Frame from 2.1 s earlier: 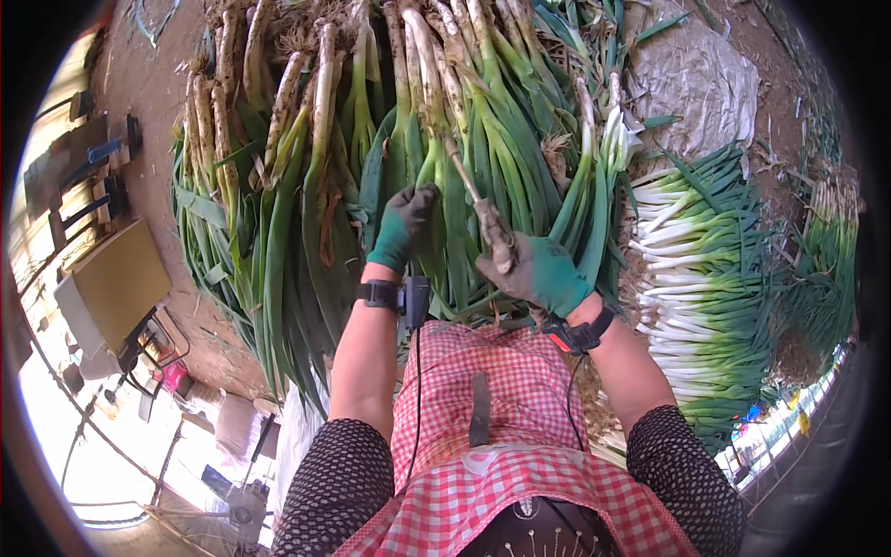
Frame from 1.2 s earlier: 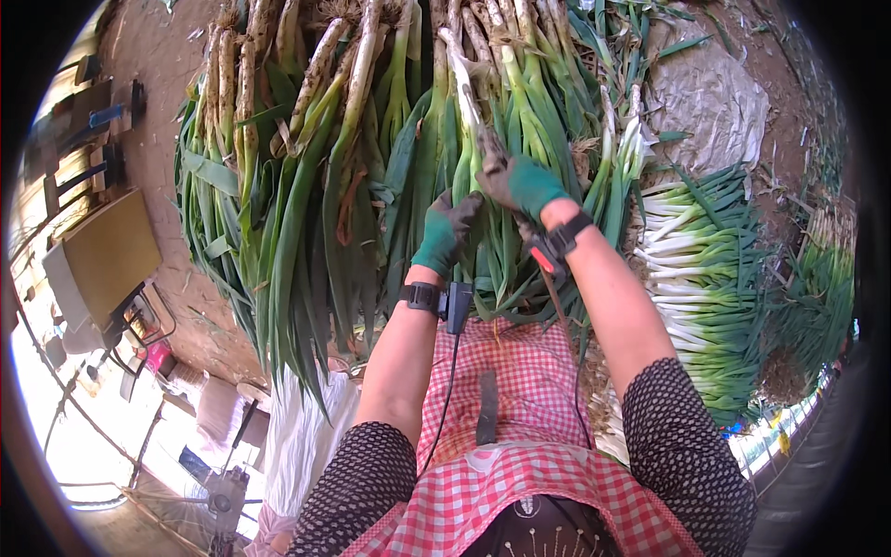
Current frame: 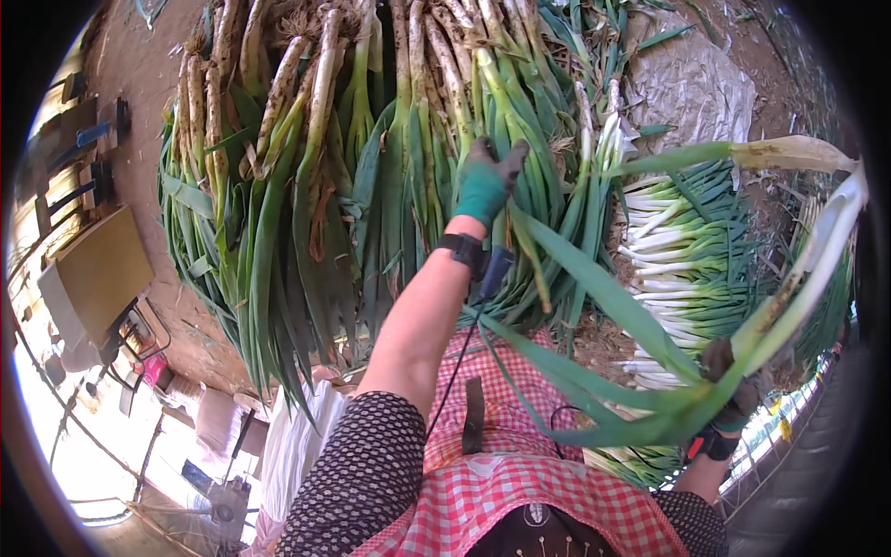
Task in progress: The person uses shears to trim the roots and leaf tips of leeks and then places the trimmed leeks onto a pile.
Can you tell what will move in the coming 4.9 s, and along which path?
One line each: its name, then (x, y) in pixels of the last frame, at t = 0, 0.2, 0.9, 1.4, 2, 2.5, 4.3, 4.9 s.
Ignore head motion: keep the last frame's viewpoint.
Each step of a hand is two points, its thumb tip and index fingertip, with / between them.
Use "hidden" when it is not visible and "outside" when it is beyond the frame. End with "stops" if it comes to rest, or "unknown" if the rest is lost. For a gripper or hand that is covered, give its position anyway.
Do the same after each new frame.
metal air blow gun with hose: (718, 356) (783, 399) (509, 186) (491, 193) (477, 164) (459, 119) (585, 270) (493, 226)
leek: (724, 383) (777, 427) (588, 186) (588, 186) hidden hidden hidden hidden
leek: (501, 104) (490, 114) (481, 148) (455, 157) (456, 171) (459, 171) (604, 185) hidden
leek: hidden hidden hidden hidden hidden hidden (426, 147) (457, 168)
left hand: (516, 144)/(482, 138) (517, 149)/(457, 129) (476, 172)/(473, 172) (470, 197)/(470, 191) (467, 220)/(465, 215) (467, 221)/(465, 220) (448, 179)/(437, 173) (460, 194)/(461, 189)
right hand: (724, 367)/(725, 348) (783, 395)/(779, 376) (507, 194)/(524, 201) (488, 208)/(510, 216) (469, 179)/(493, 186) (449, 139)/(472, 148) (574, 277)/(584, 272) (472, 263)/(495, 255)

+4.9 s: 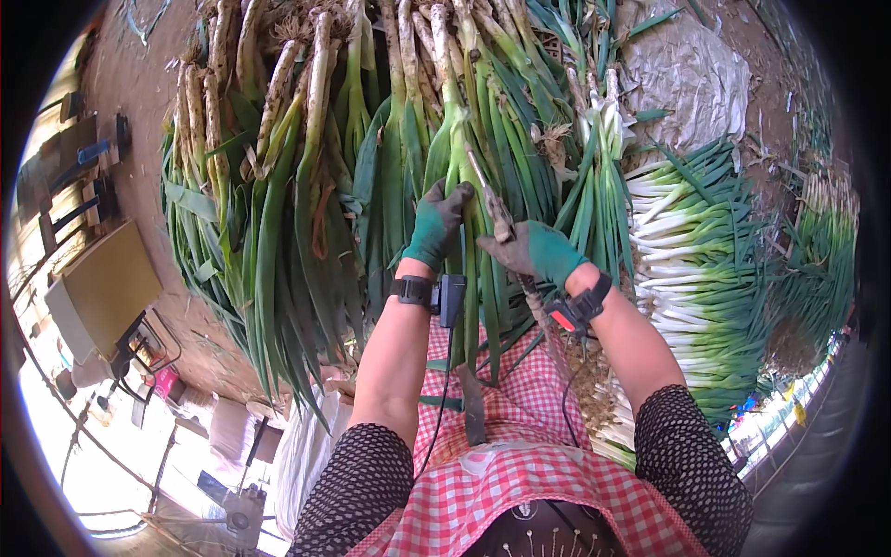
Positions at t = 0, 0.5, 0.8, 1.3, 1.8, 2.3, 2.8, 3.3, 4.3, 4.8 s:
metal air blow gun with hose: (497, 213) (464, 104) (500, 227) (671, 219) (626, 207) (605, 287) (493, 240) (446, 140) (636, 206) (651, 214)
leek: (458, 156) (455, 170) (438, 203) (638, 239) (613, 208) (618, 187) (618, 187) (618, 187) hidden hidden
leek: hidden hidden hidden (421, 121) (413, 120) (419, 150) (442, 181) (442, 190) (613, 233) (619, 212)
left hand: (463, 182)/(463, 178) (454, 189)/(453, 183) (408, 174)/(447, 184) (517, 226)/(516, 217) (434, 148)/(404, 140) (430, 176)/(415, 180) (433, 187)/(429, 163) (425, 194)/(437, 200) (505, 233)/(488, 214) (447, 157)/(427, 143)
right hand: (477, 249)/(500, 243) (432, 119)/(467, 126) (485, 254)/(509, 243) (634, 244)/(635, 211) (615, 218)/(619, 211) (593, 286)/(601, 291) (484, 260)/(496, 259) (423, 150)/(448, 150) (605, 225)/(605, 191) (629, 217)/(641, 198)

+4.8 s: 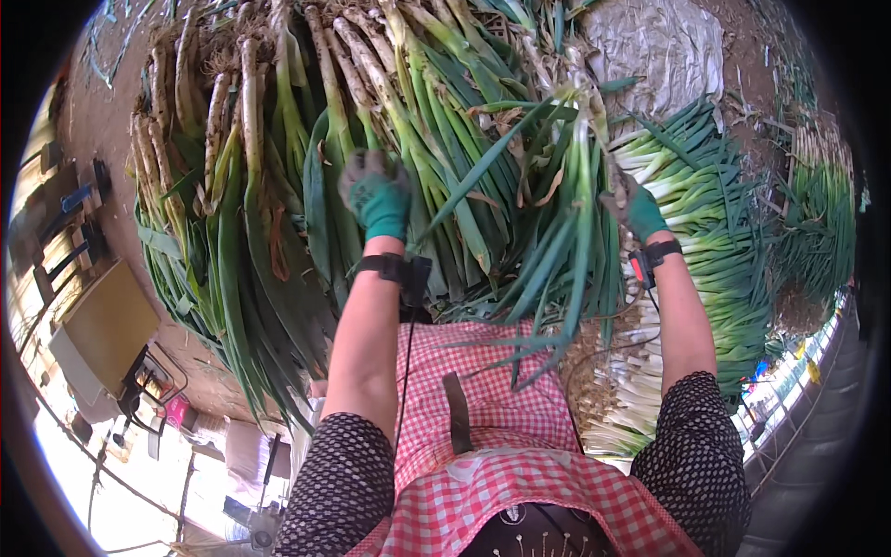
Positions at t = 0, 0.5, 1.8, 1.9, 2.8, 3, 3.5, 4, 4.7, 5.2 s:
metal air blow gun with hose: (620, 185) (568, 276) (437, 251) (438, 248) (447, 253) (424, 190) (407, 131) (575, 134) (477, 183) (434, 232)
leek: (583, 188) (570, 166) stops
leek: (341, 128) (337, 143) (385, 203) (385, 210) (404, 209) (396, 211) (387, 228) (562, 186) (555, 184) (555, 184)
leek: hidden hidden hidden hidden hidden hidden hidden (360, 149) (373, 136) (350, 164)
left hand: (384, 162)/(362, 151) (332, 178)/(295, 168) (381, 221)/(385, 232) (384, 240)/(387, 248) (390, 223)/(399, 233) (381, 227)/(393, 235) (368, 232)/(385, 242) (402, 191)/(388, 181) (394, 155)/(367, 158) (361, 171)/(381, 179)
right hand: (595, 192)/(607, 169) (554, 288)/(565, 287) (427, 281)/(442, 286) (428, 277)/(443, 282) (438, 275)/(458, 279) (412, 218)/(433, 224) (390, 153)/(424, 160) (547, 153)/(550, 128) (460, 211)/(477, 202) (428, 257)/(452, 248)

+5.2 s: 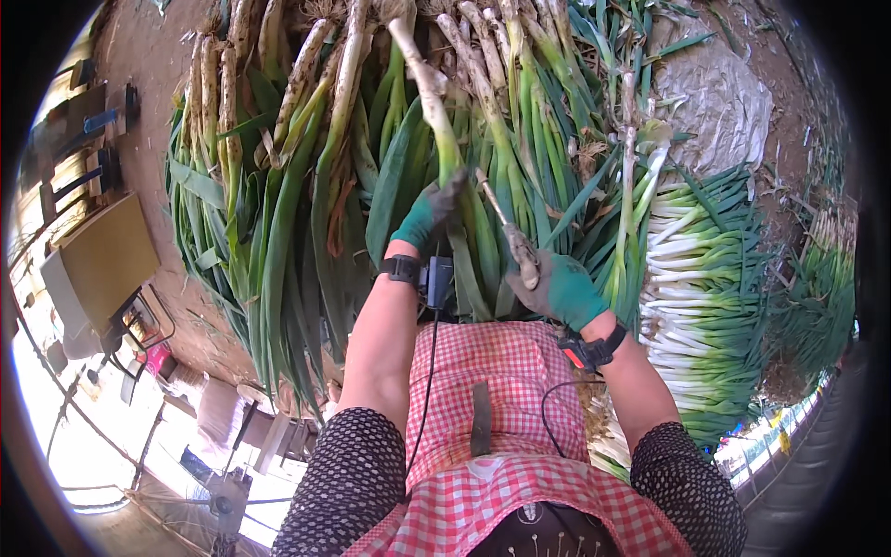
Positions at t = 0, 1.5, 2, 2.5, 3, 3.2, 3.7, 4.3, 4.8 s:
metal air blow gun with hose: (518, 246) (528, 213) (517, 280) (609, 229) (677, 280) (596, 262) (550, 236) (543, 268) (532, 274)
leek: (448, 156) (503, 194) (498, 199) (590, 251) (648, 270) (623, 214) stops
leek: (501, 143) (501, 143) (501, 143) (501, 143) (509, 154) (485, 171) (492, 175) (488, 188) (486, 197)
left hand: (458, 166)/(467, 179) (485, 224)/(492, 231) (460, 225)/(471, 224) (575, 303)/(571, 296) (523, 178)/(482, 166) (493, 185)/(482, 178) (511, 205)/(472, 194) (484, 211)/(487, 205) (479, 207)/(491, 210)
right hand: (509, 269)/(529, 265) (517, 237)/(538, 241) (511, 301)/(531, 295) (578, 247)/(582, 229) (660, 288)/(674, 263) (581, 279)/(590, 255) (547, 251)/(561, 251) (535, 290)/(555, 288) (522, 295)/(538, 297)

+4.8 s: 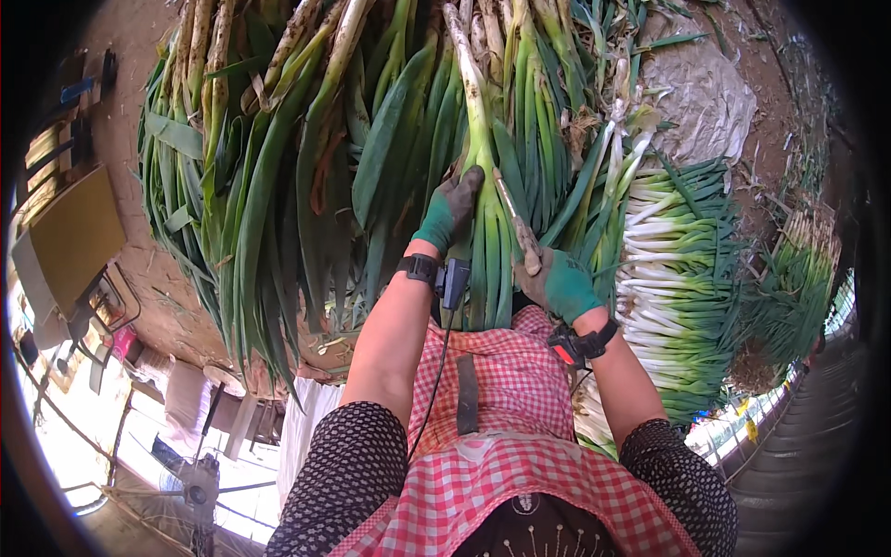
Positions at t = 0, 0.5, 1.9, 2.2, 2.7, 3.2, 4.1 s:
metal air blow gun with hose: (523, 237) (513, 226) (504, 195) (496, 227) (510, 193) (501, 188) (509, 172)
leek: (482, 156) (476, 152) (457, 172) (442, 179) (474, 165) (460, 175) (489, 181)
left hand: (474, 166)/(483, 171) (465, 165)/(471, 173) (436, 164)/(462, 169) (417, 167)/(445, 167) (461, 170)/(460, 173) (408, 140)/(433, 147) (495, 209)/(481, 211)
right hand: (514, 258)/(529, 261) (500, 259)/(509, 277) (488, 229)/(491, 254) (482, 254)/(485, 273) (490, 220)/(505, 218) (482, 221)/(474, 217) (492, 195)/(517, 201)

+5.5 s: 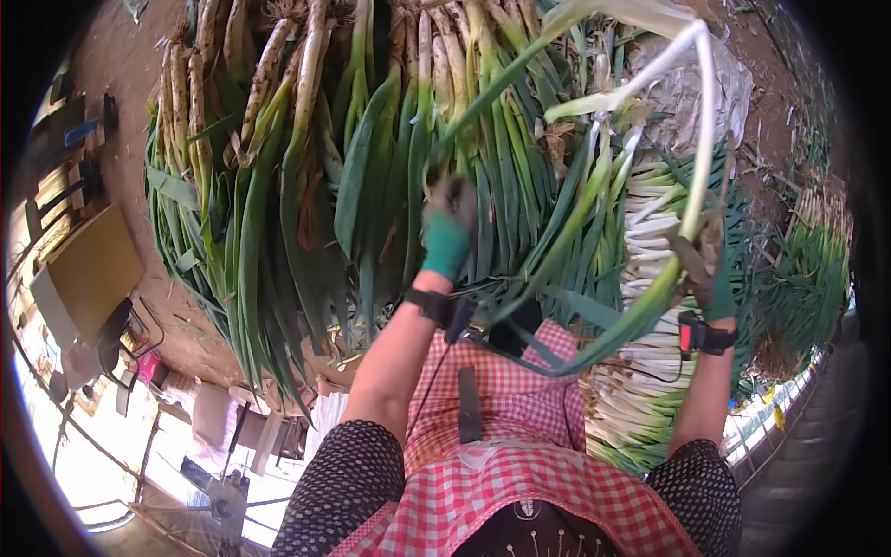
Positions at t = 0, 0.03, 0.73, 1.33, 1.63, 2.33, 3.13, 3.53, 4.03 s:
metal air blow gun with hose: (713, 234) (720, 240) (512, 210) (498, 256) (473, 187) (426, 118) (680, 198) (572, 206) (497, 207)
leek: (682, 248) (690, 251) (592, 193) (592, 193) (592, 193) (592, 193) hidden hidden hidden
leek: (423, 118) (423, 118) (451, 145) (435, 155) (442, 165) (398, 230) (634, 249) (580, 154) (580, 154)
leek: hidden hidden hidden hidden hidden hidden (480, 94) (465, 104) (449, 128)
left hand: (461, 185)/(456, 175) (456, 175)/(447, 165) (465, 184)/(461, 179) (426, 170)/(444, 179) (444, 190)/(448, 187) (376, 222)/(416, 232) (506, 134)/(471, 120) (475, 146)/(462, 141) (447, 198)/(458, 168)
right hand: (669, 236)/(675, 205) (675, 238)/(682, 208) (508, 230)/(525, 227) (489, 276)/(507, 271) (467, 203)/(490, 206) (414, 137)/(437, 135) (659, 212)/(659, 204) (557, 226)/(569, 207) (490, 218)/(510, 216)

